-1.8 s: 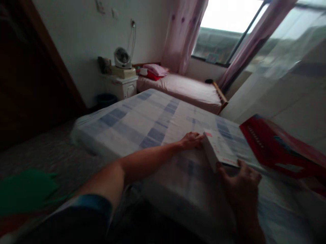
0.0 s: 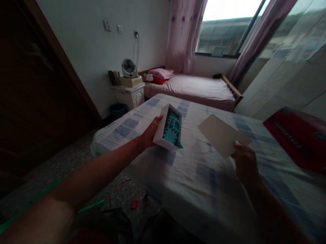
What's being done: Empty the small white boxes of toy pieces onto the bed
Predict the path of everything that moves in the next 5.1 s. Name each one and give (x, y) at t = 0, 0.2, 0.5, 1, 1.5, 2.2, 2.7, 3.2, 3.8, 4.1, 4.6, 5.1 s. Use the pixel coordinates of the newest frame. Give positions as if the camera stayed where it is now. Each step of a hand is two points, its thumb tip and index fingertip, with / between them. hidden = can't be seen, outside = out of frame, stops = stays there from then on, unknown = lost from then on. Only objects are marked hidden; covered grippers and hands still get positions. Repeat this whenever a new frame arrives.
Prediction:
small white box base: (169, 128) (154, 123) (145, 122) (149, 116) (182, 120) (201, 143) (213, 127) (193, 116) (176, 108) stops
white box lid with red logo: hidden (223, 140) (221, 139) (220, 139) (240, 129) (211, 132) (217, 115) (197, 107) (182, 100) stops
teal toy pieces: (173, 129) (160, 125) (152, 125) (157, 128) stops
left hand: (163, 117)/(174, 123) (154, 110)/(161, 117) (154, 110)/(153, 118) (159, 110)/(152, 105) (177, 106)/(184, 110) (202, 129)/(209, 130) (195, 130)/(200, 132) (211, 161)/(212, 163) (207, 154)/(211, 160) (209, 154)/(210, 158) (211, 154)/(212, 159) (209, 154)/(213, 159)

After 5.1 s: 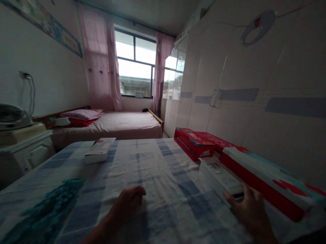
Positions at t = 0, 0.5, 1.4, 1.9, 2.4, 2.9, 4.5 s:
small white box base: (219, 182) (132, 188) (98, 177) outside (4, 193) (44, 173) (127, 171)
white printed box lid: (223, 175) (135, 174) (147, 160) (145, 160) (143, 161) (141, 162) (132, 164)
purple toy pieces: hidden hidden (84, 182) outside (12, 205) (57, 198) (57, 198)
left hand: (139, 196)/(145, 197) (126, 176)/(142, 171) (77, 167)/(102, 165) outside unknown
right hand: (227, 191)/(237, 180) (150, 193)/(161, 170) (157, 164)/(155, 163) (154, 164)/(152, 164) (152, 166)/(150, 167) (149, 168)/(147, 168) (138, 182)/(141, 165)

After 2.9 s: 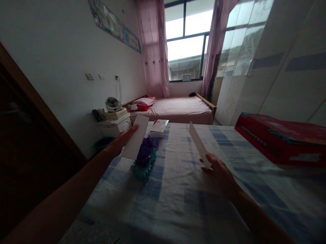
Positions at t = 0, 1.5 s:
small white box base: (135, 137) (186, 149)
white printed box lid: (200, 144) (192, 145)
left hand: (139, 125)/(141, 134) (174, 146)/(186, 143)
right hand: (207, 153)/(201, 152) (197, 163)/(197, 148)

